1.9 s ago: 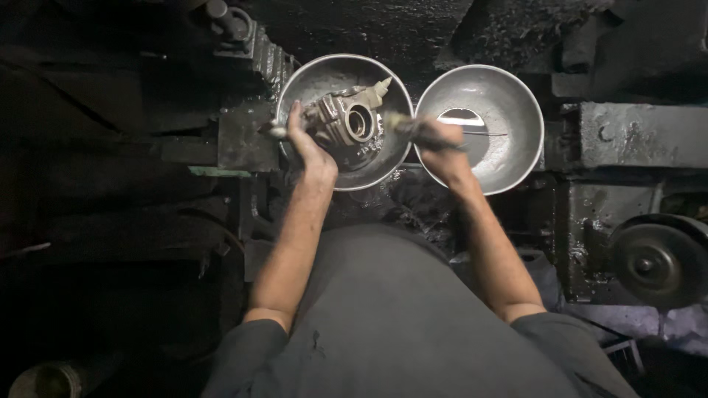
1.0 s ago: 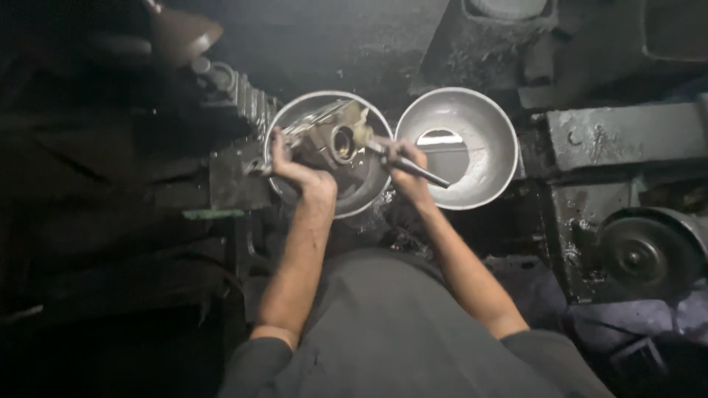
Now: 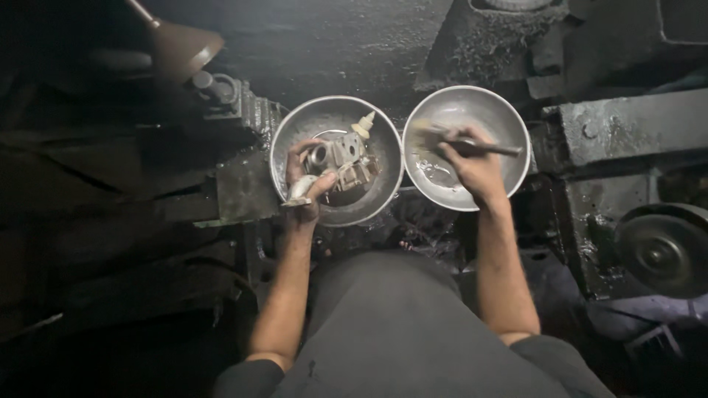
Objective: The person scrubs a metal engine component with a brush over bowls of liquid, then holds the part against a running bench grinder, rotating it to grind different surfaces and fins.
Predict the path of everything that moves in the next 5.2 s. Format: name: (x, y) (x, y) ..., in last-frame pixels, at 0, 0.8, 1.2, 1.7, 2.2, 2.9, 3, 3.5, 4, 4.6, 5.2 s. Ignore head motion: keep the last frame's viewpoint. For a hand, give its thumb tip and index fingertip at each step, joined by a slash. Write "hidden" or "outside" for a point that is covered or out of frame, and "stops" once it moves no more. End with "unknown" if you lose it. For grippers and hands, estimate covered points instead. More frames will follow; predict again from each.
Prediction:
finned metal cylinder head: (338, 163) (361, 175) (346, 171) (311, 156) (321, 165) (323, 173) (313, 171) (273, 180) (269, 217) (496, 361) (534, 320)
dark-handled cleaning brush: (465, 144) (404, 141) (414, 139) (442, 148) (401, 165) (413, 152) (449, 137) (374, 151) (363, 193) stops
left hand: (332, 180)/(317, 144) (349, 190)/(332, 143) (337, 178)/(316, 141) (317, 160)/(295, 149) (264, 172)/(279, 149) (267, 182)/(290, 157) (265, 180)/(292, 156) (247, 183)/(266, 165) (247, 232)/(274, 204) (464, 319)/(491, 316) (509, 287)/(510, 292)
right hand: (440, 149)/(448, 141) (405, 162)/(404, 149) (401, 154)/(402, 143) (400, 144)/(409, 140) (373, 163)/(389, 162) (391, 140)/(407, 141) (416, 127)/(431, 129) (362, 167)/(378, 154) (369, 209)/(373, 182) outside/(543, 358) (564, 357)/(541, 312)

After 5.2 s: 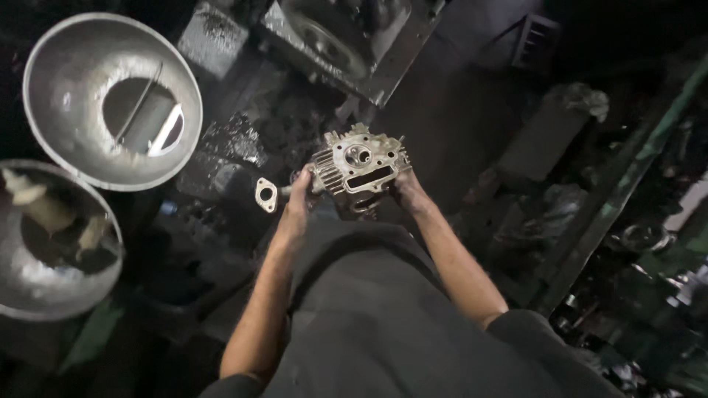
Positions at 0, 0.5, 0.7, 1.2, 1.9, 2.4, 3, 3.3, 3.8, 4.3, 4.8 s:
finned metal cylinder head: (360, 166) (376, 117) (391, 116) (387, 117) (399, 128) (387, 124) (388, 126) (358, 122) (361, 119) (375, 120) (400, 126)
left hand: (304, 171)/(324, 163) (332, 125)/(335, 122) (348, 109)/(344, 107) (340, 108)/(344, 105) (352, 117)/(353, 112) (346, 112)/(350, 108) (346, 122)/(350, 119) (320, 129)/(323, 125) (312, 105)/(330, 105) (325, 93)/(341, 98) (358, 112)/(350, 114)
right hand: (398, 171)/(376, 142) (422, 90)/(383, 94) (437, 84)/(401, 91) (433, 92)/(400, 95) (445, 115)/(412, 103) (436, 110)/(405, 99) (443, 115)/(410, 106) (418, 100)/(383, 101) (419, 94)/(384, 90) (432, 101)/(399, 99) (448, 105)/(409, 102)

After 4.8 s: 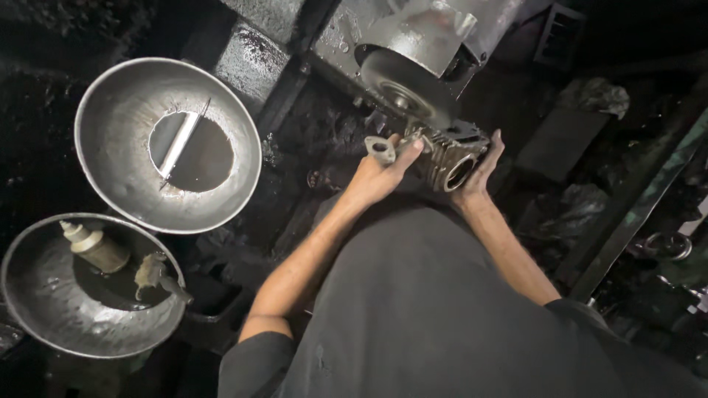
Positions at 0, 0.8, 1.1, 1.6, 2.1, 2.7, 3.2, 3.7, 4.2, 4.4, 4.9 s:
finned metal cylinder head: (449, 154) (440, 150) (449, 151) (469, 149) (472, 135) (473, 144) (474, 140) (471, 141) (474, 141) (469, 148) (469, 140)
left hand: (412, 144)/(395, 137) (395, 143)/(404, 143) (399, 157)/(402, 153) (403, 139)/(398, 118) (412, 139)/(409, 110) (413, 137)/(414, 117) (415, 119)/(417, 117) (416, 119)/(418, 123) (408, 121)/(410, 123) (400, 141)/(397, 143) (395, 128)/(391, 120)
right hand: (500, 133)/(455, 125) (495, 121)/(448, 119) (505, 131)/(468, 119) (498, 164)/(510, 132) (486, 163)/(513, 111) (484, 162)/(517, 126) (487, 138)/(517, 129) (487, 136)/(518, 128) (506, 126)/(509, 124) (519, 138)/(502, 128) (523, 131)/(495, 121)

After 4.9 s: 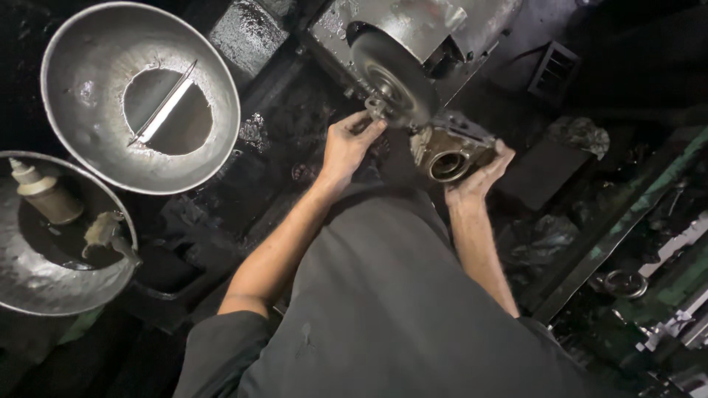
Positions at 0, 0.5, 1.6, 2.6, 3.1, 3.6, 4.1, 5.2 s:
finned metal cylinder head: (451, 148) (447, 147) (431, 148) (456, 141) (414, 165) (410, 160) (400, 149) (416, 167)
left hand: (381, 124)/(379, 116) (373, 125)/(367, 113) (397, 126)/(386, 111) (383, 167)/(389, 161) (351, 190)/(354, 180) (366, 140)/(361, 120) (357, 84)/(346, 78) (357, 165)/(362, 154)
right hand: (504, 147)/(479, 134) (497, 149)/(475, 130) (467, 142)/(448, 129) (485, 118)/(469, 96) (441, 147)/(425, 125) (435, 172)/(441, 143) (425, 152)/(421, 133) (455, 157)/(446, 140)

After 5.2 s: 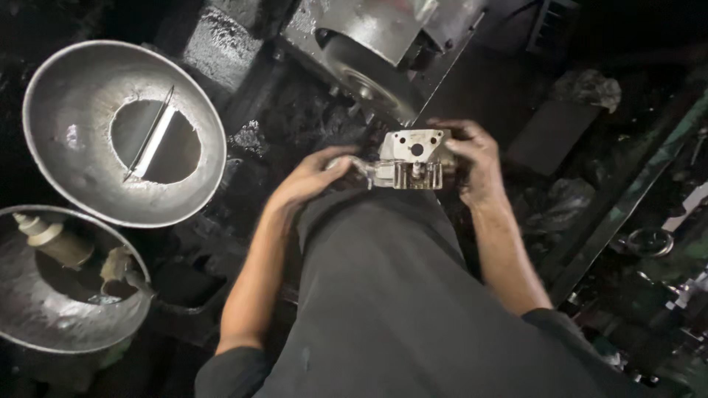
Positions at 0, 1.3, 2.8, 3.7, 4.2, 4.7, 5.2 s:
finned metal cylinder head: (413, 159) (455, 111) (433, 130) (417, 141) (414, 141) (418, 146) (428, 140)
left hand: (352, 166)/(356, 152) (400, 133)/(409, 118) (401, 154)/(412, 136) (395, 148)/(392, 118) (395, 140)/(400, 118) (404, 140)/(406, 122) (411, 143)/(406, 115)
right hand: (451, 144)/(440, 127) (490, 82)/(479, 83) (463, 107)/(467, 103) (450, 121)/(455, 116) (445, 121)/(452, 121) (444, 118)/(431, 118) (461, 115)/(451, 120)

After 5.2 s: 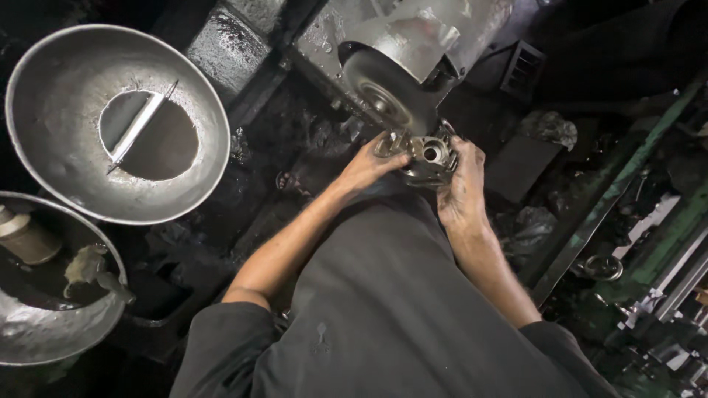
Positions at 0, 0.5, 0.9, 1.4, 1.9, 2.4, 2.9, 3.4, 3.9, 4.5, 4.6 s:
finned metal cylinder head: (424, 158) (419, 156) (413, 157) (424, 149) (423, 153) (404, 145) (401, 189) (382, 156) (390, 153) (400, 166) (393, 157)
left hand: (407, 160)/(401, 134) (402, 159)/(380, 134) (398, 165)/(375, 134) (412, 173)/(393, 122) (418, 186)/(397, 129) (405, 173)/(384, 132) (384, 216)/(391, 162) (378, 171)/(366, 145) (390, 165)/(375, 139) (397, 199)/(377, 146) (398, 184)/(373, 138)
right hand: (458, 137)/(448, 141) (451, 139)/(439, 140) (444, 139)/(427, 141) (455, 140)/(465, 125) (464, 149)/(461, 130) (445, 126)/(434, 117) (413, 223)/(421, 159) (399, 159)/(400, 140) (406, 159)/(407, 137) (409, 189)/(418, 153) (409, 171)/(417, 142)

